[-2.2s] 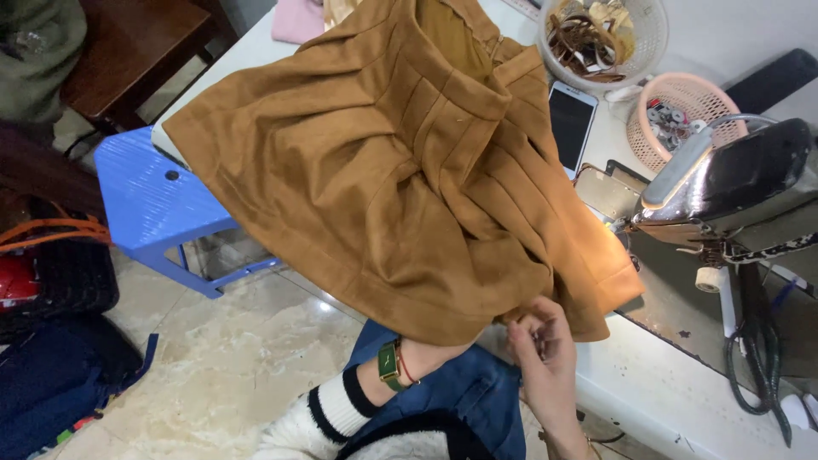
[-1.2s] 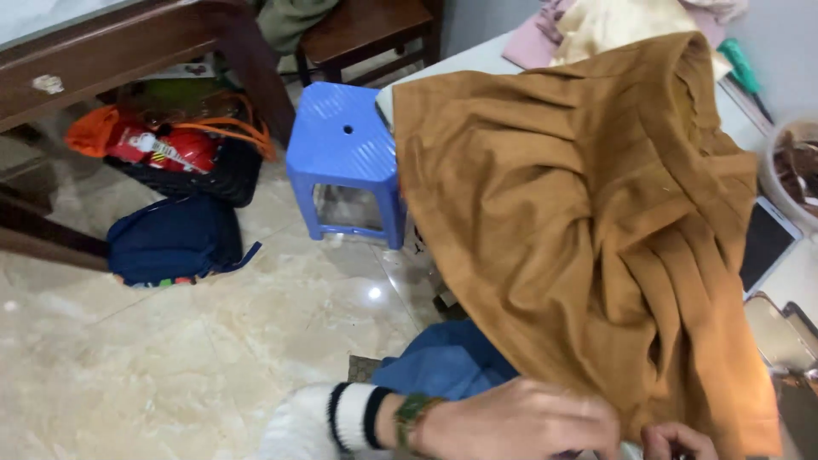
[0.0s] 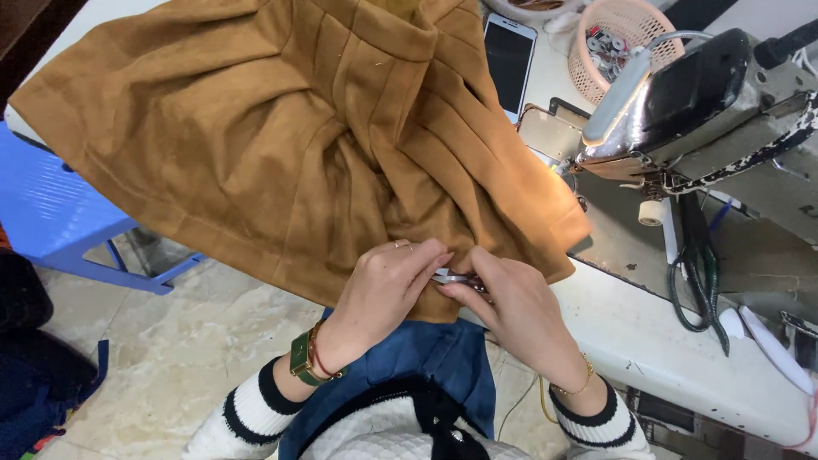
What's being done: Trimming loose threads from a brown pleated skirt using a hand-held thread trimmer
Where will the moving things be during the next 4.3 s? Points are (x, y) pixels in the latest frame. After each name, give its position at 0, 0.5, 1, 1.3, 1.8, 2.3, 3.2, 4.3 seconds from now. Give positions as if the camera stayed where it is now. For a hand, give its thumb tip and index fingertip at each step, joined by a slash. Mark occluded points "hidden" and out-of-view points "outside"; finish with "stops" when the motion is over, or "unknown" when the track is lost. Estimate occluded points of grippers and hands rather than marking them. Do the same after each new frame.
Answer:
brown pleated skirt: (326, 134) (331, 135) (330, 132) (325, 136) (330, 117) stops
metal thread trimmer: (460, 280) (514, 264) (493, 289) (461, 233) (492, 245) (471, 228) (489, 214) (500, 218)
left hand: (443, 258)/(437, 273) (438, 345)/(423, 290) (447, 315)/(412, 322) (443, 334)/(391, 326) (427, 183)/(453, 184) (440, 200)/(462, 201) (459, 197)/(440, 239) (465, 227)/(477, 236)
right hand: (443, 288)/(458, 278) (503, 263)/(515, 229) (496, 275)/(478, 249) (443, 224)/(438, 203) (492, 229)/(479, 188) (470, 219)/(462, 187) (462, 203)/(466, 199) (479, 209)/(474, 207)

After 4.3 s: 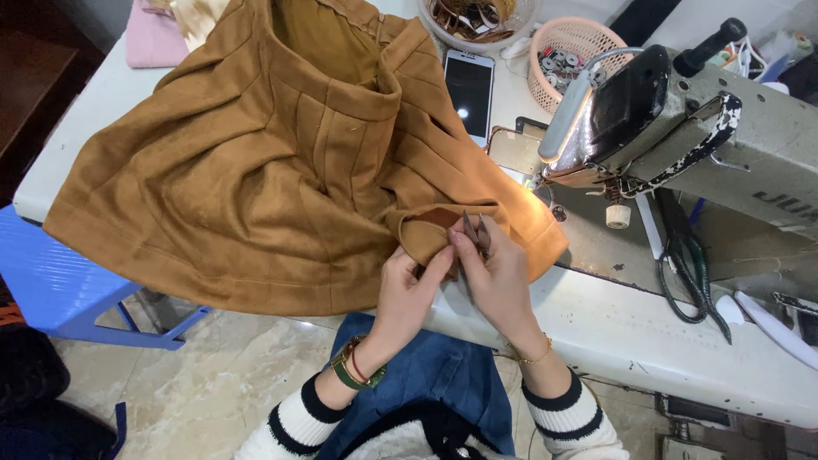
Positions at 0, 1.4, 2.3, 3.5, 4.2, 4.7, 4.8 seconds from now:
metal thread trimmer: (478, 238) (492, 275) (484, 268) (448, 264) stops
left hand: (447, 250)/(460, 257) (456, 342)/(478, 341) (419, 266)/(431, 246) (414, 254)/(423, 244) (398, 247)/(413, 235) stops
right hand: (457, 232)/(453, 231) (484, 242)/(501, 287) (467, 239)/(465, 255) (445, 273)/(432, 232) (448, 269)/(434, 235) (448, 270)/(434, 235) (455, 269)/(441, 234)

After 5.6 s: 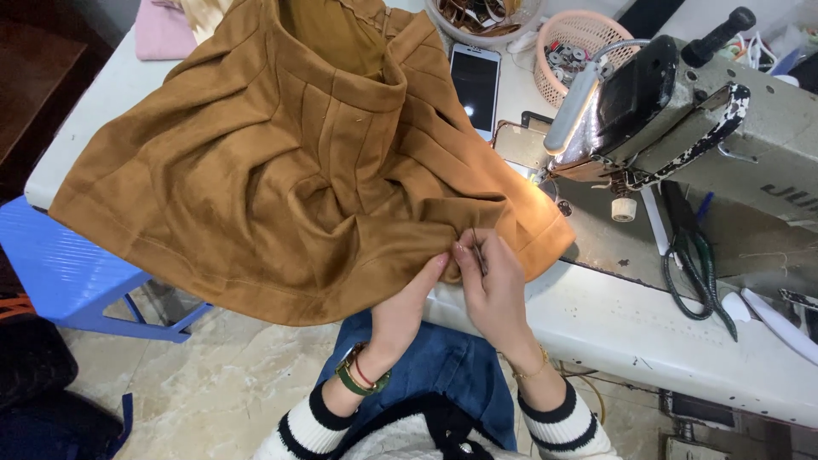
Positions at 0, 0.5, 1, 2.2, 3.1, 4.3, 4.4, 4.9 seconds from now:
metal thread trimmer: (476, 252) (502, 255) (498, 249) (517, 244) (483, 229) (495, 259) (494, 259) (509, 261)
left hand: (442, 253)/(427, 233) (443, 254)/(413, 221) (447, 272)/(430, 236) (433, 224)/(445, 238) (457, 225)/(465, 240) (453, 229)/(449, 260) stops
right hand: (463, 241)/(458, 251) (486, 242)/(474, 244) (475, 243)/(474, 230) (507, 233)/(505, 217) (477, 231)/(466, 207) (491, 267)/(479, 235) (491, 268)/(479, 236) (479, 251)/(477, 234)

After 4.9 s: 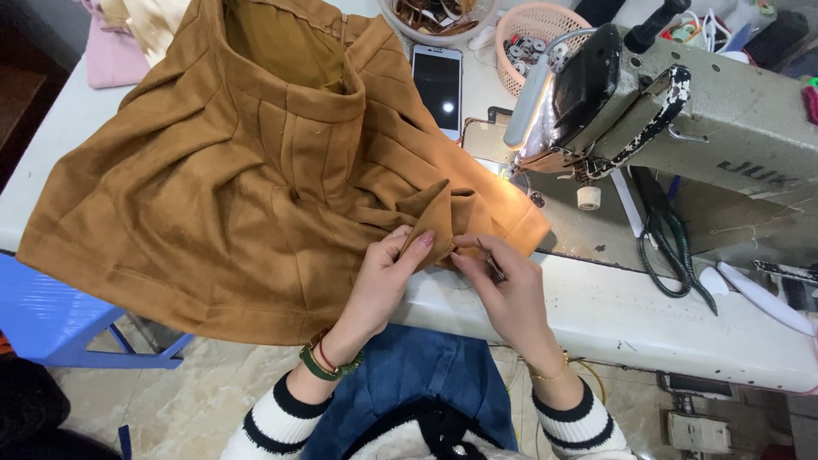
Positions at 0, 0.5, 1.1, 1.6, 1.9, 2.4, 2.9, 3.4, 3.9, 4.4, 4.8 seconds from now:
metal thread trimmer: (486, 263) (455, 293) (472, 260) (471, 274) (455, 274) (457, 285) (438, 349) (469, 268) (482, 268) (482, 275) (481, 313)
left hand: (427, 235)/(429, 268) (424, 232)/(427, 265) (421, 228)/(435, 250) (447, 242)/(445, 248) (444, 234)/(438, 240) (431, 223)/(427, 233) (431, 223)/(421, 239) (451, 293)/(416, 300) (364, 318)/(332, 335) (444, 405)/(444, 375) (364, 280)/(374, 264)
right hand: (455, 256)/(452, 239) (434, 281)/(438, 288) (440, 242)/(447, 224) (467, 253)/(460, 254) (452, 250)/(444, 255) (437, 263)/(434, 270) (408, 369)/(414, 368) (440, 277)/(426, 239) (445, 277)/(457, 276) (447, 268)/(453, 264) (449, 296)/(460, 302)

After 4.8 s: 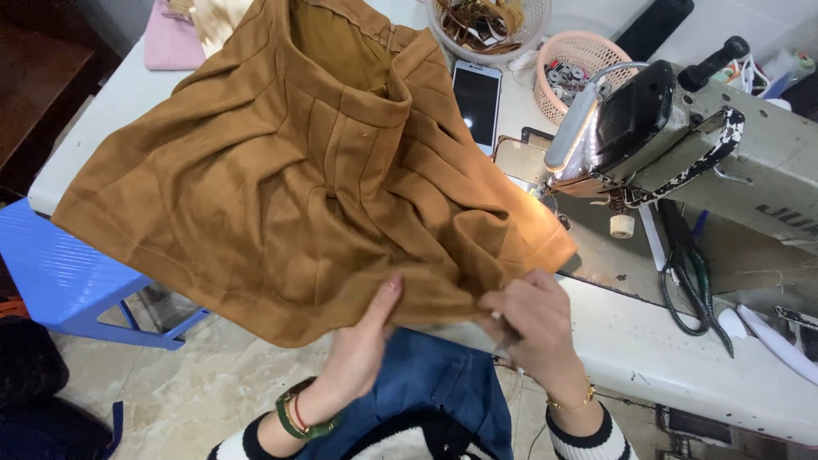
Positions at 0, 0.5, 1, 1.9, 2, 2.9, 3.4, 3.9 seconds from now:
brown pleated skirt: (326, 179) (318, 177) (323, 175) (323, 191) (323, 189) (327, 188) (327, 190) (331, 201)
metal thread trimmer: (504, 325) (511, 282) (491, 289) (486, 287) stops
left hand: (391, 280)/(399, 266) (404, 379)/(433, 370) outside (220, 77)/(226, 69) (241, 66)/(249, 70) (330, 50)/(339, 63) (338, 70)/(341, 72) (363, 94)/(374, 90)
right hand: (474, 305)/(483, 312) (496, 276)/(505, 278) (487, 289)/(486, 276) (486, 288)/(485, 275) (487, 290)/(486, 278) (487, 288)/(481, 274) (488, 288)/(482, 272) (475, 277)/(480, 270)

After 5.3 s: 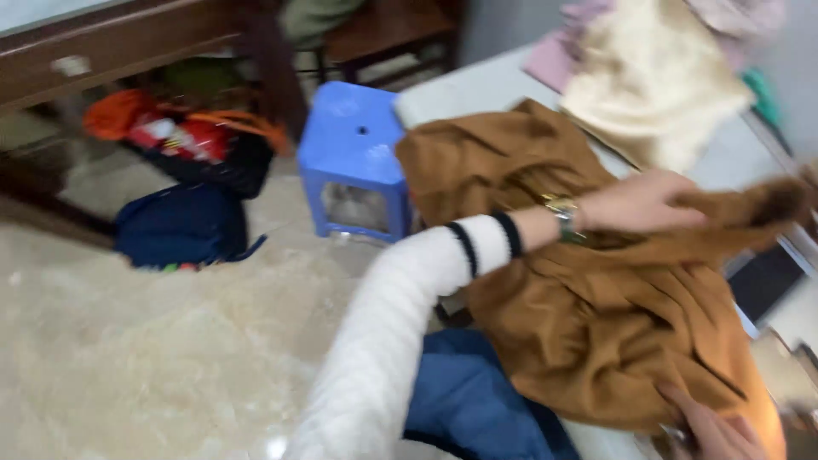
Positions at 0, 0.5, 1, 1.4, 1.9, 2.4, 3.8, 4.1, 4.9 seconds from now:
brown pleated skirt: (607, 268) (576, 242) (589, 271) (567, 258) (562, 260) (568, 258) (571, 260) (577, 256) (582, 241)
metal thread trimmer: (677, 437) (684, 438) (690, 439) (682, 434) (673, 427) (671, 424) (672, 426) (673, 428) (704, 449)
left hand: (703, 219)/(692, 215) (659, 192)/(624, 198) (686, 232)/(702, 233) (689, 222)/(691, 226) (672, 211)/(674, 217) (690, 218)/(692, 220) (624, 193)/(629, 186) (632, 100)/(639, 101) (651, 451)/(646, 417)
right hand: (683, 424)/(679, 383) (701, 354)/(691, 317) (674, 441)/(677, 398) (678, 437)/(676, 390) (666, 425)/(667, 386) (663, 422)/(667, 386) (669, 425)/(669, 389) (678, 433)/(672, 394) (689, 436)/(680, 408)

